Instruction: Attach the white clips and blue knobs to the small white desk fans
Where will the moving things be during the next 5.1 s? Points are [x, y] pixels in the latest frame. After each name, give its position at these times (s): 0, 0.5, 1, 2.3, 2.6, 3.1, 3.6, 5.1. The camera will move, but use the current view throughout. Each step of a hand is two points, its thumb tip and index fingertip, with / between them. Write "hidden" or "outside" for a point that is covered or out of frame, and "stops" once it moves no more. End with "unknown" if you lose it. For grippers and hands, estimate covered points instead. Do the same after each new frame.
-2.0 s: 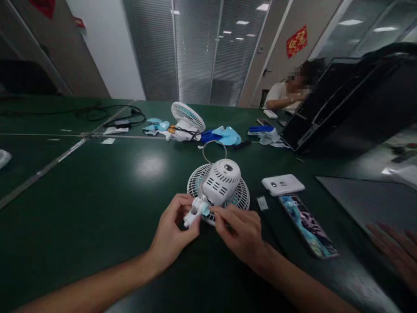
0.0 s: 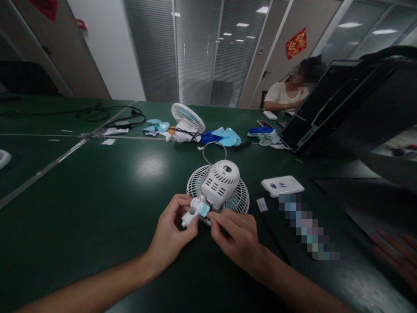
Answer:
small white desk fan: [218, 189] [218, 189] [219, 189] [218, 189] [218, 189] [219, 189] [203, 183] [128, 141]
white plastic clip: [192, 212] [192, 214] [192, 213] [191, 213] [191, 214] [192, 219] [165, 182] [107, 151]
light blue knob: [204, 210] [203, 210] [204, 209] [203, 209] [203, 209] [202, 212] [171, 177] [112, 167]
left hand: [197, 217]/[196, 207] [196, 219]/[195, 207] [197, 219]/[196, 208] [196, 219]/[196, 207] [197, 218]/[195, 206] [197, 221]/[209, 203] [175, 182]/[178, 175] [116, 156]/[112, 152]
right hand: [214, 223]/[207, 220] [216, 219]/[208, 215] [214, 222]/[206, 216] [217, 219]/[208, 213] [213, 224]/[204, 220] [217, 217]/[208, 212] [215, 220]/[205, 213] [210, 219]/[201, 214]

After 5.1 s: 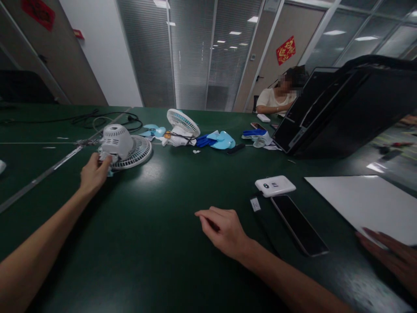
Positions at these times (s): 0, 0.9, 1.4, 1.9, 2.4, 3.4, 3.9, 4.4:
small white desk fan: [125, 147] [217, 190] stops
white plastic clip: [104, 157] [144, 194] [178, 224] [185, 209] [187, 204] [193, 210] [197, 214] [197, 215]
light blue knob: [109, 173] [194, 232] [213, 216] [208, 213] [207, 208] [202, 207] [206, 211] [207, 210]
left hand: [113, 161]/[109, 158] [194, 206]/[196, 208] [185, 227]/[184, 219] [194, 212]/[195, 205] [190, 206]/[194, 203] [198, 219]/[200, 201] [201, 225]/[199, 207] [201, 226]/[199, 207]
right hand: [204, 219]/[196, 215] [193, 239]/[190, 225] [210, 219]/[211, 209] [211, 219]/[208, 211] [210, 217]/[208, 212] [209, 215]/[200, 202] [215, 219]/[206, 208] [217, 217]/[211, 210]

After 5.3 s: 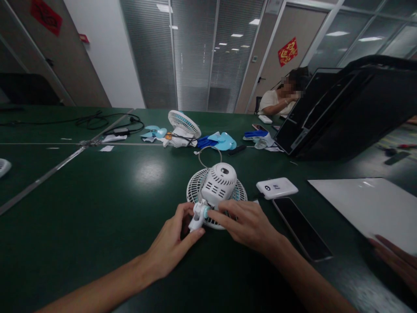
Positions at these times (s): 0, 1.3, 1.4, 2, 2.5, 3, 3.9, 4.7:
right hand: [224, 216]/[211, 215] [220, 220]/[208, 216] [220, 217]/[211, 215] [219, 219]/[211, 212] [219, 220]/[211, 212] [218, 217]/[211, 211] [214, 215]/[215, 217] [223, 217]/[213, 215]

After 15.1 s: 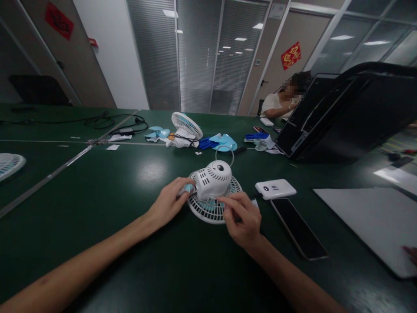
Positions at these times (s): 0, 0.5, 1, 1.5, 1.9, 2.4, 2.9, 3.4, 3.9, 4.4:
small white desk fan: [214, 189] [135, 151] [128, 145] [127, 145] [150, 155] [216, 192] [221, 194] stops
white plastic clip: [184, 191] [105, 159] [100, 156] hidden hidden hidden [184, 219] [181, 216] [190, 209] [191, 209]
light blue knob: [189, 188] [106, 157] [102, 149] [127, 182] [134, 180] [159, 204] [192, 234] [207, 224] [202, 220] [203, 221]
left hand: [188, 193]/[195, 187] [116, 159]/[108, 154] [111, 153]/[101, 145] [113, 154]/[108, 156] [136, 168]/[131, 172] [195, 209]/[196, 201] [187, 221]/[185, 211] [189, 219]/[190, 202] [192, 215]/[194, 205] [192, 216]/[195, 206]
right hand: [228, 207]/[219, 200] [226, 203]/[217, 199] [225, 202]/[216, 197] [225, 201]/[217, 198] [218, 205]/[209, 198] [192, 243]/[193, 227] [195, 239]/[194, 229] [209, 226]/[212, 221] [205, 226]/[202, 214] [207, 226]/[203, 217]

